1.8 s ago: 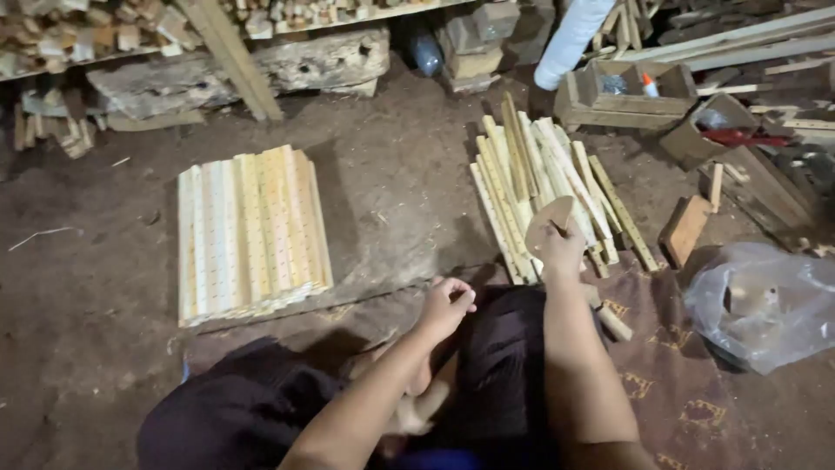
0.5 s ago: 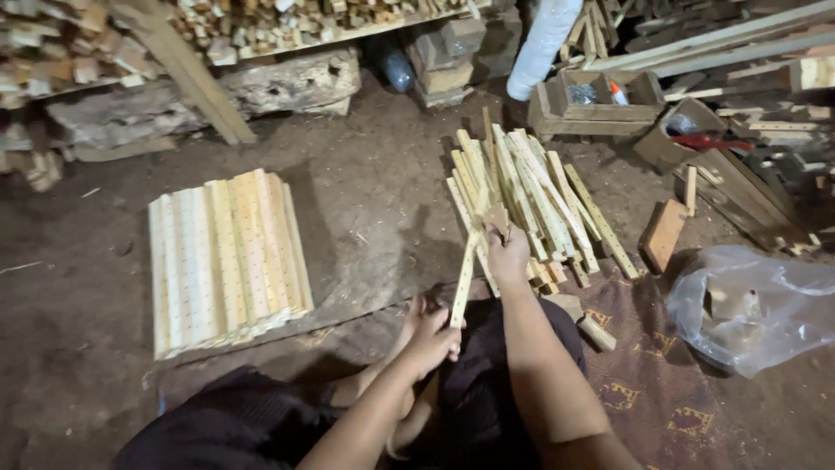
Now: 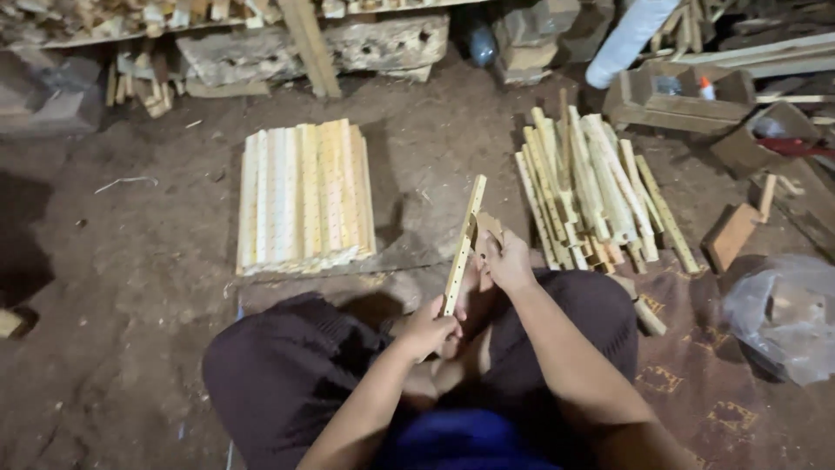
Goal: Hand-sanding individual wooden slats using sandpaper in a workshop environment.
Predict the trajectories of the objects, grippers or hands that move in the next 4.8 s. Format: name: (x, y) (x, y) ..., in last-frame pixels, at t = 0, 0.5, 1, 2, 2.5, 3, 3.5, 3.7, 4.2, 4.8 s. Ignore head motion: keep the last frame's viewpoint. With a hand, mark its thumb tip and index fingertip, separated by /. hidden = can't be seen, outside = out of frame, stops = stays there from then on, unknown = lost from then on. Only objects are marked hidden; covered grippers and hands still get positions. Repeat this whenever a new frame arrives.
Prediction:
round sandpaper disc: (485, 231) (440, 235) (417, 249) (427, 247) (423, 244) (419, 259) (383, 312) (420, 240) (412, 257) (417, 251)
pale wooden slat with holes: (465, 245) (430, 285) (410, 296) (414, 298) (416, 291) (416, 287) (409, 279) (410, 286) (404, 290) (405, 291)
left hand: (456, 324)/(460, 317) (410, 349)/(416, 346) (397, 352)/(402, 350) (397, 358)/(405, 353) (394, 358)/(404, 351) (397, 343)/(407, 340) (396, 335)/(401, 339) (397, 338)/(396, 351) (392, 340)/(383, 358) (392, 343)/(383, 359)
right hand: (477, 242)/(487, 251) (446, 238)/(440, 224) (431, 269)/(419, 239) (431, 252)/(424, 234) (426, 245)/(423, 238) (417, 260)/(413, 251) (394, 303)/(382, 291) (446, 235)/(431, 223) (421, 261)/(409, 248) (431, 262)/(419, 244)

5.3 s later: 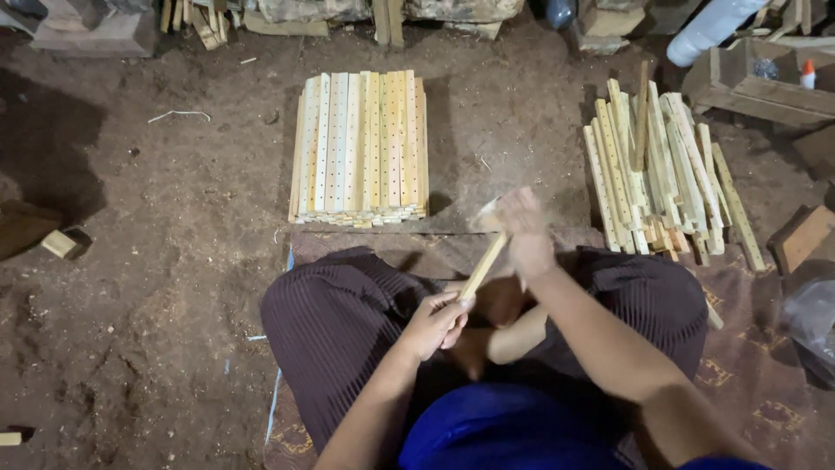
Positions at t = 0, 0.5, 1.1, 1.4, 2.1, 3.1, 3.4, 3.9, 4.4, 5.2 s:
round sandpaper disc: (489, 214) (482, 217) (508, 214) (514, 196) (462, 258) (455, 266) (513, 209) (519, 221) (530, 191) (471, 253)
pale wooden slat with holes: (491, 255) (484, 256) (480, 268) (483, 260) (471, 256) (477, 256) (489, 260) (490, 266) (488, 249) (473, 264)
left hand: (469, 297)/(465, 319) (467, 313)/(467, 296) (461, 311)/(461, 294) (468, 304)/(470, 289) (460, 302)/(463, 288) (458, 309)/(459, 294) (466, 313)/(464, 294) (457, 321)/(461, 308) (462, 308)/(459, 292) (455, 312)/(455, 303)
right hand: (503, 221)/(494, 205) (498, 229)/(486, 212) (478, 259)/(460, 245) (496, 240)/(494, 216) (470, 277)/(455, 255) (468, 281)/(459, 272) (514, 229)/(498, 210) (517, 244)/(507, 214) (535, 223)/(534, 191) (476, 274)/(457, 260)

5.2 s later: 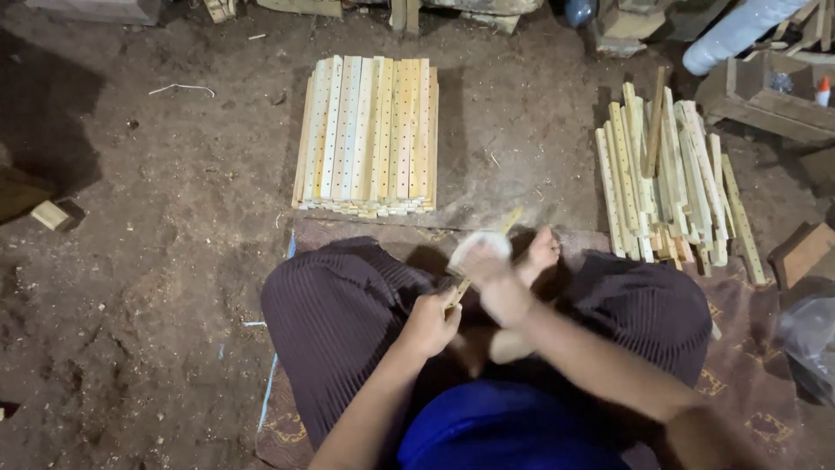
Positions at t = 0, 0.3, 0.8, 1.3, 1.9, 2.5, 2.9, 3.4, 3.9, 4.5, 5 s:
round sandpaper disc: (478, 249) (513, 212) (536, 239) (483, 313) (471, 261) (471, 259) (473, 253) (525, 213) (539, 189) (508, 220) (557, 208)
pale wooden slat with holes: (480, 261) (486, 260) (473, 207) (425, 221) (483, 232) (491, 248) (487, 249) (485, 266) (497, 257) (494, 253) (505, 267)
left hand: (459, 307)/(460, 299) (462, 306)/(464, 293) (383, 245)/(435, 240) (461, 263)/(459, 264) (466, 282)/(464, 284) (470, 304)/(459, 305) (467, 305)/(462, 304) (471, 312)/(469, 309) (477, 309)/(473, 306) (471, 308)/(464, 308) (477, 317)/(466, 318)
right hand: (481, 271)/(463, 256) (504, 249)/(489, 231) (520, 233)/(520, 220) (463, 294)/(469, 290) (477, 274)/(464, 259) (469, 278)/(459, 255) (514, 252)/(475, 238) (490, 246)/(482, 225) (518, 223)/(538, 203) (495, 235)/(510, 239) (542, 208)/(550, 212)

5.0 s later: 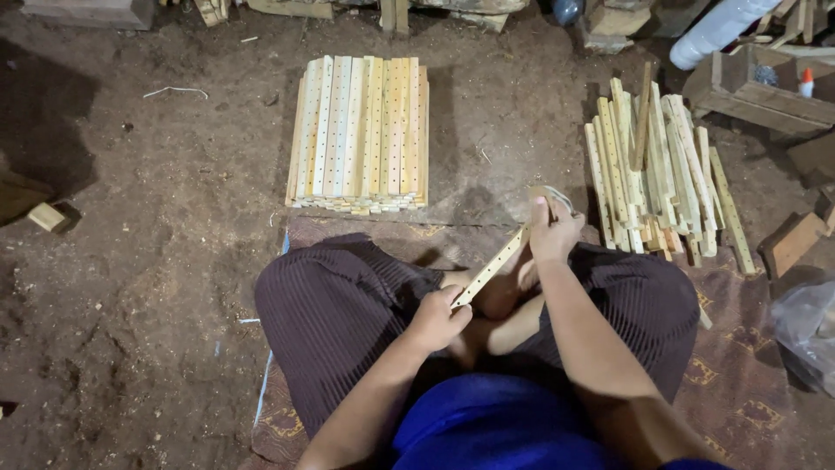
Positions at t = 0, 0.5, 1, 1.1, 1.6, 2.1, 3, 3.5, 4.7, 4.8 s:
round sandpaper disc: (549, 201) (511, 196) (524, 200) (527, 197) (536, 192) (456, 258) (529, 201) (529, 193) (456, 267) (480, 233)
pale wooden slat with holes: (497, 260) (490, 245) (491, 254) (492, 253) (495, 251) (483, 241) (495, 250) (496, 246) (485, 244) (484, 246)
left hand: (470, 310)/(459, 311) (468, 300)/(461, 304) (469, 303)/(463, 310) (469, 304)/(463, 313) (470, 304)/(467, 311) (462, 296)/(453, 297) (467, 304)/(459, 306) (468, 302)/(467, 284) (459, 294)/(463, 306) (461, 294)/(465, 308)
right hand: (535, 201)/(543, 205) (506, 211)/(518, 203) (514, 209)/(519, 209) (519, 204)/(525, 206) (524, 196)/(545, 185) (459, 259)/(465, 254) (515, 206)/(524, 202) (522, 197)/(522, 189) (460, 267)/(461, 253) (484, 240)/(488, 228)

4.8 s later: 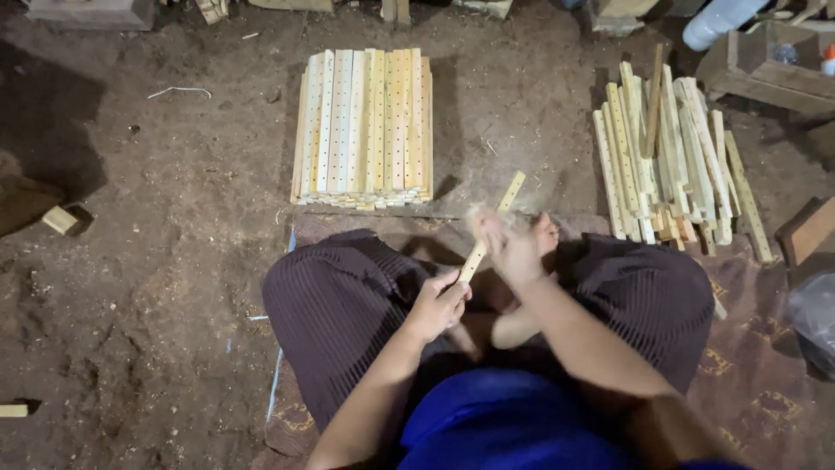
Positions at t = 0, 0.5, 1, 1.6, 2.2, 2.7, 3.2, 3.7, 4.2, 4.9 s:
round sandpaper disc: (483, 222) (488, 209) (484, 209) (457, 254) (475, 216) (393, 114) (363, 120) (362, 129) (377, 164) (664, 165)
pale wooden slat with holes: (487, 235) (488, 234) (481, 235) (482, 249) (454, 206) (386, 105) (351, 112) (353, 111) (363, 112) hidden
left hand: (464, 284)/(468, 298) (477, 292)/(472, 284) (467, 295)/(469, 285) (471, 288)/(468, 304) (450, 252)/(457, 262) (372, 185)/(366, 185) (333, 164)/(322, 183) (340, 172)/(326, 184) (346, 173)/(328, 186) (588, 211)/(574, 188)
right hand: (486, 229)/(490, 216) (490, 215)/(498, 207) (488, 216)/(492, 221) (467, 248)/(467, 240) (475, 215)/(485, 209) (371, 128)/(394, 108) (354, 123)/(367, 111) (351, 138)/(356, 113) (362, 168)/(368, 138) (662, 172)/(678, 173)

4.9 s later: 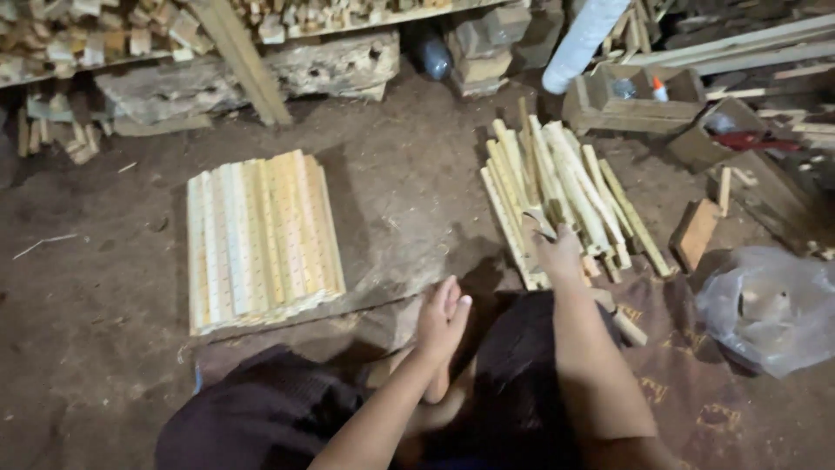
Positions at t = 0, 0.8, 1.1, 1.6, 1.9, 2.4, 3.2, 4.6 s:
round sandpaper disc: (538, 225) (578, 189) (548, 204) (435, 302) (443, 257) (434, 268) (401, 325) (413, 280)
brownish wooden slat with holes: (528, 148) (521, 155) (514, 243) (439, 283) (428, 320) (431, 324) (413, 315) (414, 322)
left hand: (466, 298)/(451, 276) (538, 195)/(530, 188) (515, 294)/(507, 279) (424, 347)/(424, 372) (402, 401)/(400, 417) (399, 403)/(392, 413) (390, 395)/(382, 402) (385, 396)/(386, 380)
right hand: (536, 232)/(552, 228) (581, 195)/(581, 194) (538, 197)/(548, 203) (427, 302)/(437, 290) (427, 261)/(448, 256) (418, 276)/(443, 260) (389, 313)/(410, 294) (401, 272)/(406, 258)

